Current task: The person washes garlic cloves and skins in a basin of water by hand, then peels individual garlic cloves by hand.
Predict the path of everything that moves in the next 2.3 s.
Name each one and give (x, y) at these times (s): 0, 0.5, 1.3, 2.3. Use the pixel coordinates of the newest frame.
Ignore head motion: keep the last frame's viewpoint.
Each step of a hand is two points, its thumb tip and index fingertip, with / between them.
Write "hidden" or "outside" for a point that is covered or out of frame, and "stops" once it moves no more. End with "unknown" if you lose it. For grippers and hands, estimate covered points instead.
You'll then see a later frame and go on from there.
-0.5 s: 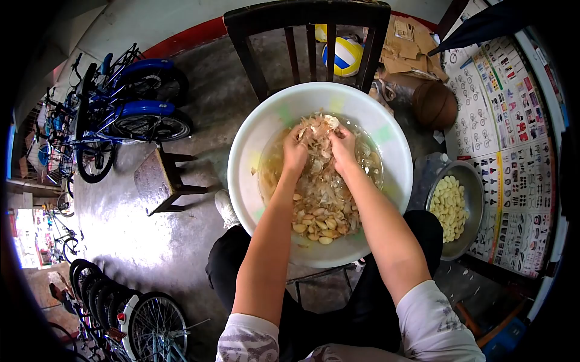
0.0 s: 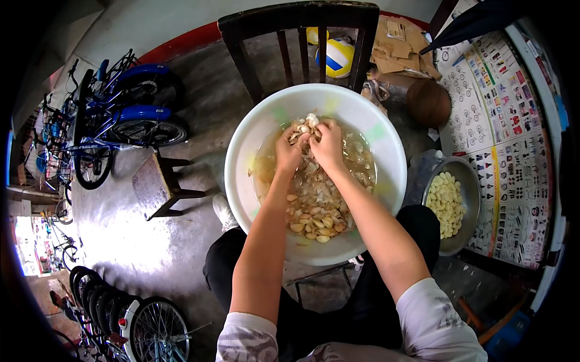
handful of wet garlic skins and cloves: (304, 132) (297, 135) (309, 140) (321, 153)
left hand: (309, 133)/(305, 128) (303, 136)/(299, 131) (301, 142)/(292, 130) (311, 151)/(299, 133)
right hand: (311, 135)/(315, 126) (304, 127)/(305, 113) (335, 142)/(327, 133) (338, 136)/(336, 130)

